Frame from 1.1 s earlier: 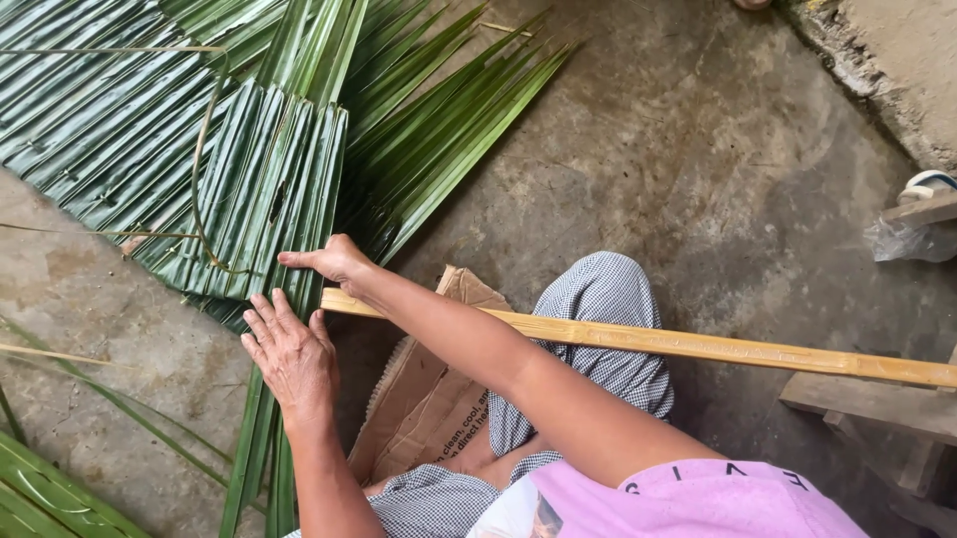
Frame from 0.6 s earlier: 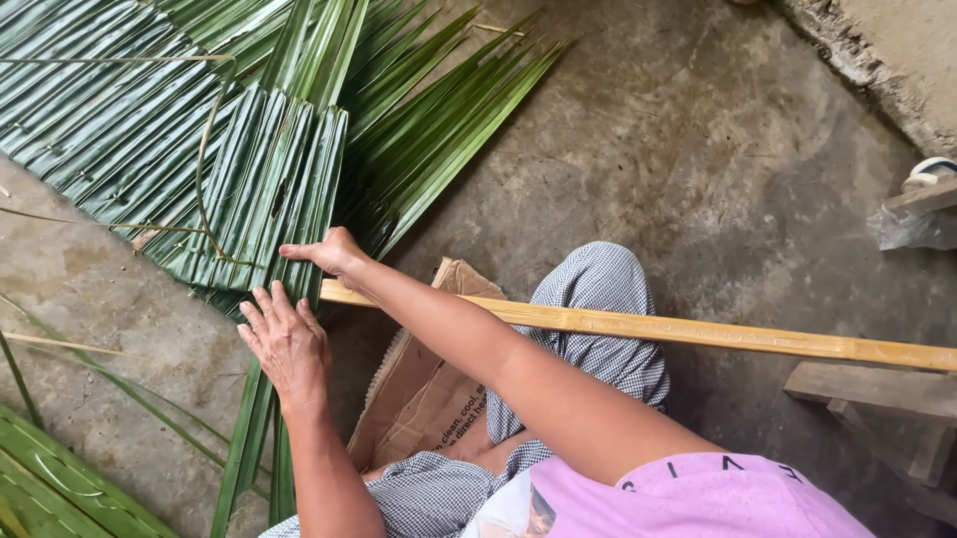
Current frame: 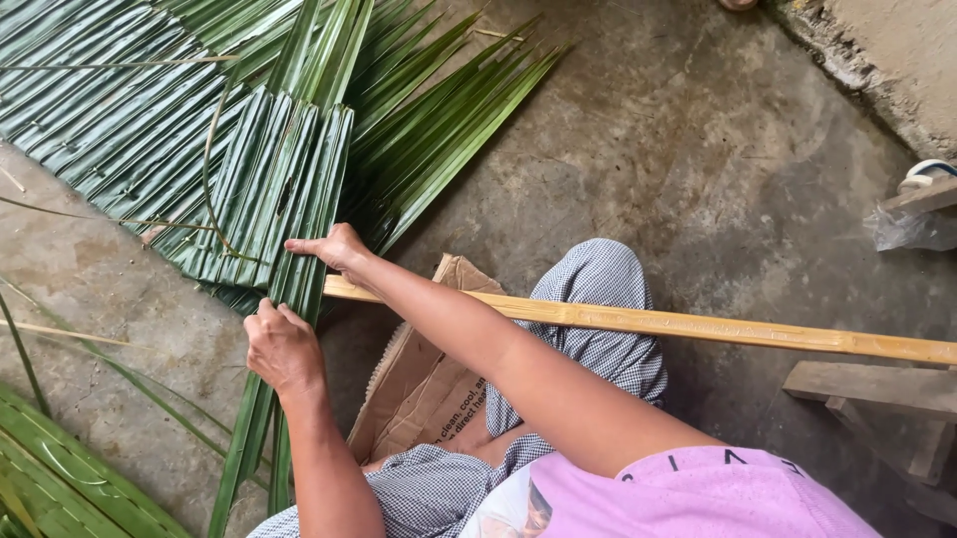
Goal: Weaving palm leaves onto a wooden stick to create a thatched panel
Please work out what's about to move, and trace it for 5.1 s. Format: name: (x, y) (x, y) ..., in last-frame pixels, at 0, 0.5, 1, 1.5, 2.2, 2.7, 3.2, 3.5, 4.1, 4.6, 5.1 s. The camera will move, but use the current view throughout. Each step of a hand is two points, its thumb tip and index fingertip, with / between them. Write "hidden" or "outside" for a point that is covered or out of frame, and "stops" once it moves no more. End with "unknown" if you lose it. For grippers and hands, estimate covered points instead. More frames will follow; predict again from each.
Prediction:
long wooden stick: (639, 320) (635, 323) (633, 321) (635, 321) (638, 321) (634, 328) (614, 331) (613, 329) (598, 320) (607, 326) (605, 328)
woven palm leaf panel: (269, 187) (262, 188) (261, 181) (265, 184) (274, 187) (267, 189) (236, 205) (241, 207) (214, 186) (231, 171) (233, 183)
long green palm leaflets: (301, 276) (297, 281) (294, 277) (298, 280) (299, 280) (306, 283) (279, 287) (282, 288) (278, 279) (286, 275) (289, 272)
left hand: (283, 310)/(272, 304) (282, 316)/(269, 312) (296, 310)/(270, 317) (301, 312)/(276, 321) (296, 311)/(286, 333) (292, 296)/(316, 336) (242, 279)/(259, 298) (246, 280)/(253, 299) (241, 275)/(244, 283) (245, 276)/(246, 280) (248, 280)/(255, 285)
right hand: (278, 248)/(307, 252) (278, 250)/(308, 255) (279, 247)/(309, 251) (282, 245)/(308, 250) (284, 250)/(314, 252) (282, 256)/(310, 257) (252, 260)/(278, 259) (256, 263)/(288, 264) (263, 234)/(289, 293) (256, 231)/(297, 235) (278, 192)/(300, 199)

